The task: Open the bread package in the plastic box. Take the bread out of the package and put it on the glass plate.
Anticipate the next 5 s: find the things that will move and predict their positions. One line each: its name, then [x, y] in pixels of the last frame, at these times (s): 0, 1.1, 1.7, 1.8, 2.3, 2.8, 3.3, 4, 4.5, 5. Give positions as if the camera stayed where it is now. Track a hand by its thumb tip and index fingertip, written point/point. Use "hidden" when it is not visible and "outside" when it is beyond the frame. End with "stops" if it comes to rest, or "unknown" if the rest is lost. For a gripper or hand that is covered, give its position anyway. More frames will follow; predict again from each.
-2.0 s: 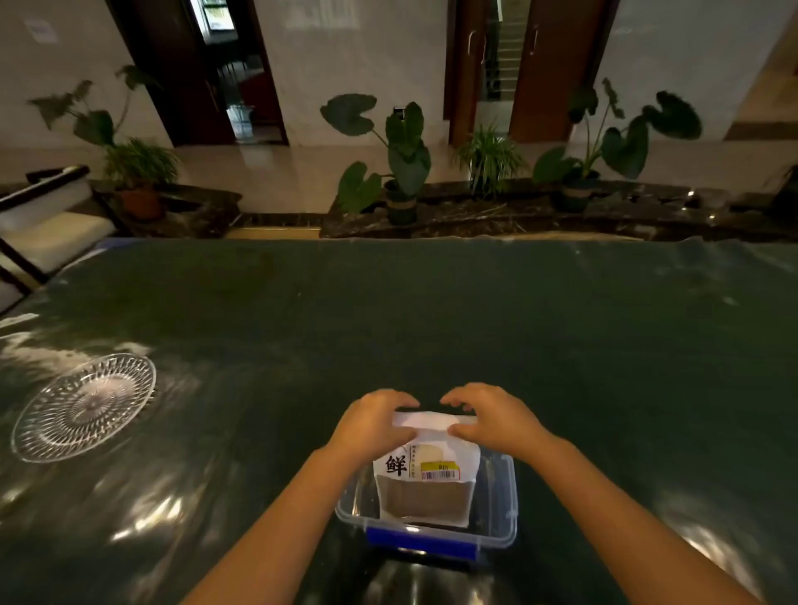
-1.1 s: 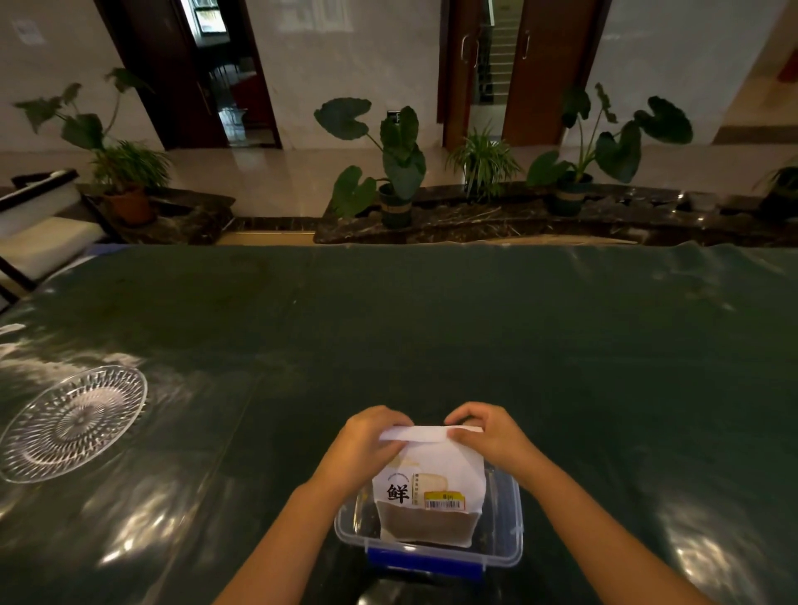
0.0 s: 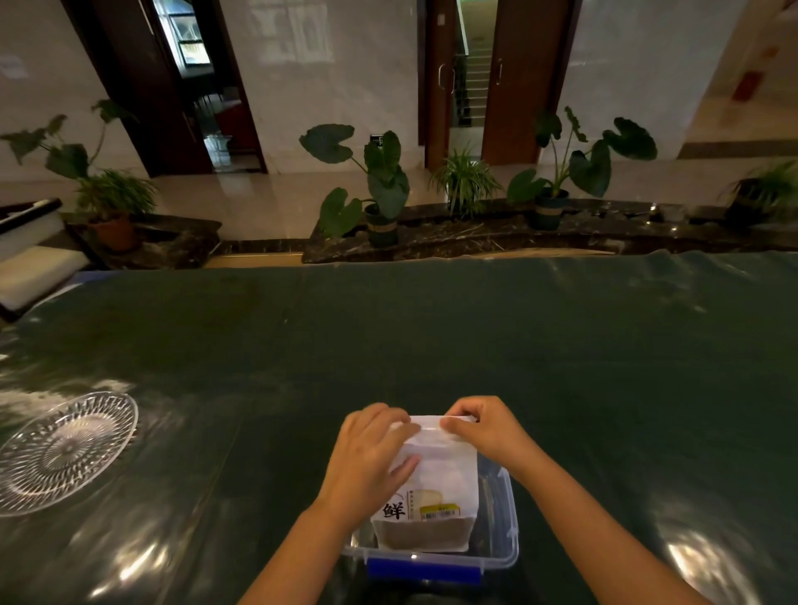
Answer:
white paper bread bag: [426, 484] [423, 478] [423, 481] [421, 481] [424, 488] [432, 492] [433, 491] [433, 481] [412, 463] [412, 463]
pair of bread slices with notched top: hidden [400, 484] [400, 484] [400, 484] [400, 484] [400, 484] [407, 473] [404, 461] [423, 409] [442, 329]
left hand: [420, 463]/[420, 428] [389, 514]/[393, 499] [382, 476]/[386, 476] [380, 445]/[371, 447] [377, 462]/[372, 459] [376, 473]/[381, 480] [370, 477]/[376, 479] [368, 461]/[374, 463] [403, 440]/[377, 366] [398, 367]/[405, 346]
right hand: [441, 418]/[439, 425] [452, 391]/[447, 388] [468, 477]/[469, 479] [477, 500]/[477, 498] [488, 549]/[475, 535] [392, 473]/[375, 470] [425, 464]/[438, 452] [427, 455]/[431, 445] [456, 406]/[444, 399] [449, 351]/[449, 295]

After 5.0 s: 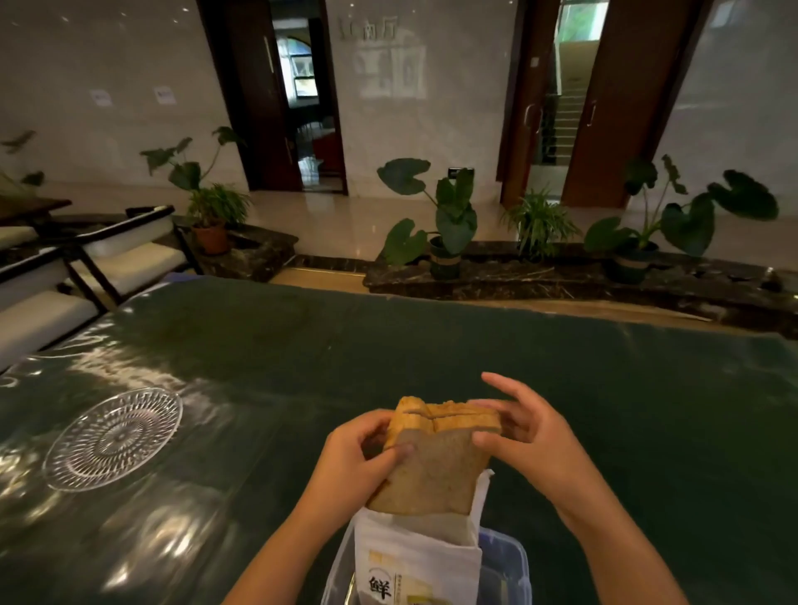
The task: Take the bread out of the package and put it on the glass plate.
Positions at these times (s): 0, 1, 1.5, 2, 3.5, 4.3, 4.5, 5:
pair of bread slices with notched top: [433, 458] outside outside [23, 383] [128, 392] [132, 410] [135, 408] [143, 411]
left hand: [410, 444]/[420, 425] outside outside [35, 415]/[51, 371] [131, 389]/[135, 386] [123, 409]/[131, 402] [124, 406]/[133, 400] [114, 394]/[123, 385]
right hand: [469, 441]/[478, 378] [28, 504]/[25, 450] [6, 473]/[24, 426] [81, 401]/[99, 372] [156, 396]/[168, 388] [150, 415]/[159, 407] [153, 411]/[163, 404] [138, 402]/[156, 398]

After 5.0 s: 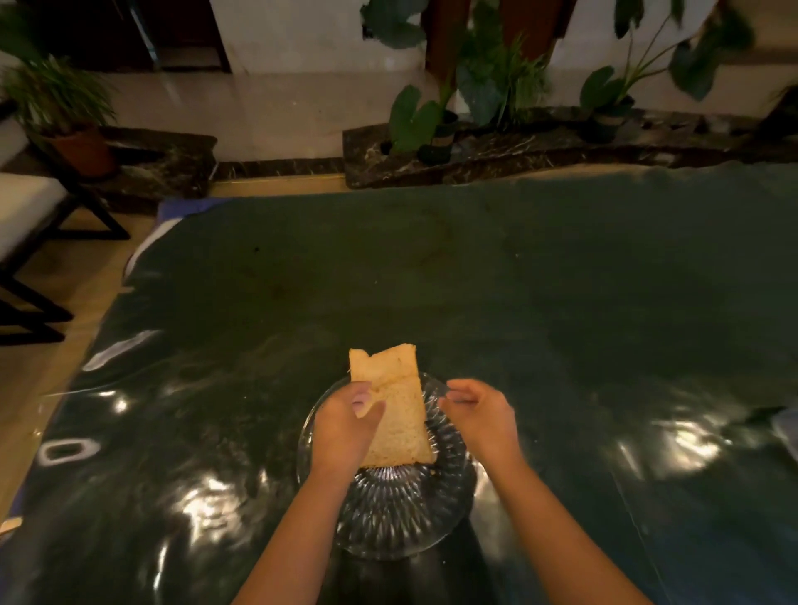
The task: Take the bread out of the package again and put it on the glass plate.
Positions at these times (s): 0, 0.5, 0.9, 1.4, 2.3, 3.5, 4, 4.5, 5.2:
left hand: [382, 400]/[373, 384] [767, 437]/[739, 390] outside outside outside outside outside outside outside
right hand: [439, 399]/[446, 383] outside outside outside outside outside outside outside outside

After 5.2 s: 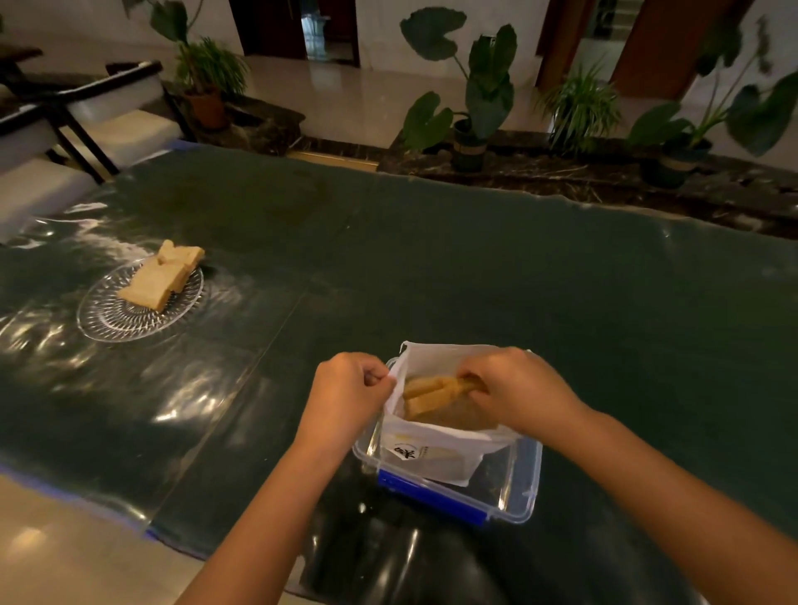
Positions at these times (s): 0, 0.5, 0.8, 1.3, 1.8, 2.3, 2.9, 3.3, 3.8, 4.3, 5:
pair of square bread slices: [443, 400] [485, 345] [480, 317] [393, 297] [81, 344] outside [38, 285] [45, 276] [110, 283] [132, 295] [110, 299]
left hand: [395, 376]/[403, 383] [454, 351]/[468, 308] [453, 297]/[467, 279] [350, 274]/[351, 256] [40, 350]/[40, 310] outside [1, 301]/[5, 259] [25, 286]/[34, 253] [97, 278]/[112, 264] [115, 284]/[122, 283] [98, 291]/[105, 288]
right hand: [461, 388]/[456, 390] [512, 324]/[494, 313] [515, 299]/[517, 242] [425, 288]/[429, 259] [128, 319]/[122, 297] [18, 316]/[23, 300] [68, 284]/[65, 266] [67, 276]/[66, 258] [127, 283]/[125, 269] [153, 290]/[162, 286] [130, 298]/[124, 290]

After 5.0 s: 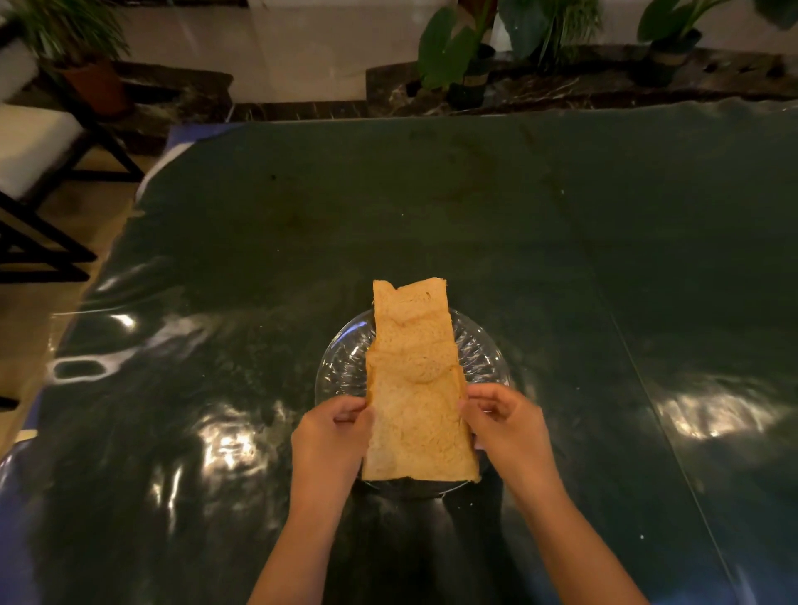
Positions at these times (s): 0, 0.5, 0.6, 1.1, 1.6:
left hand: [370, 408]/[373, 398] [377, 412]/[375, 384] [377, 411]/[382, 382] [377, 420]/[387, 394] [376, 428]/[385, 409]

